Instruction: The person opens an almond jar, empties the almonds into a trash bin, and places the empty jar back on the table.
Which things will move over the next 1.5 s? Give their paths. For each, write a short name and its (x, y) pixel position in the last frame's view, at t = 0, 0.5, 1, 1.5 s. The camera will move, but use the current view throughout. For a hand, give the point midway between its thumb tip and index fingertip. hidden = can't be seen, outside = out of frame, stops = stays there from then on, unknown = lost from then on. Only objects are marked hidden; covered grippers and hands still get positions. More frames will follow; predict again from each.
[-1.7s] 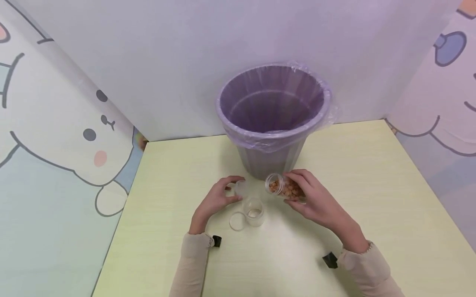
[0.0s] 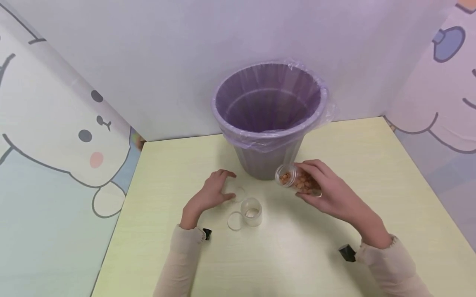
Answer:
clear plastic almond jar: (297, 179) (314, 162) (320, 140) (318, 111)
brown almonds: (302, 181) (319, 166) (327, 144) (327, 115)
left hand: (234, 187) (214, 144) (205, 113) (214, 106)
right hand: (299, 183) (316, 165) (320, 141) (320, 115)

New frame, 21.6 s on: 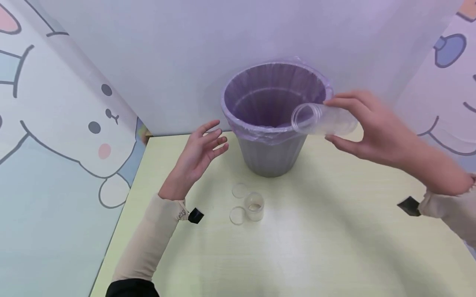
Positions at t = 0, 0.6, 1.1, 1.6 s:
clear plastic almond jar: (324, 120) (304, 157) (284, 173) (271, 180)
left hand: (219, 125) (214, 143) (217, 156) (216, 165)
right hand: (331, 118) (309, 160) (287, 176) (274, 184)

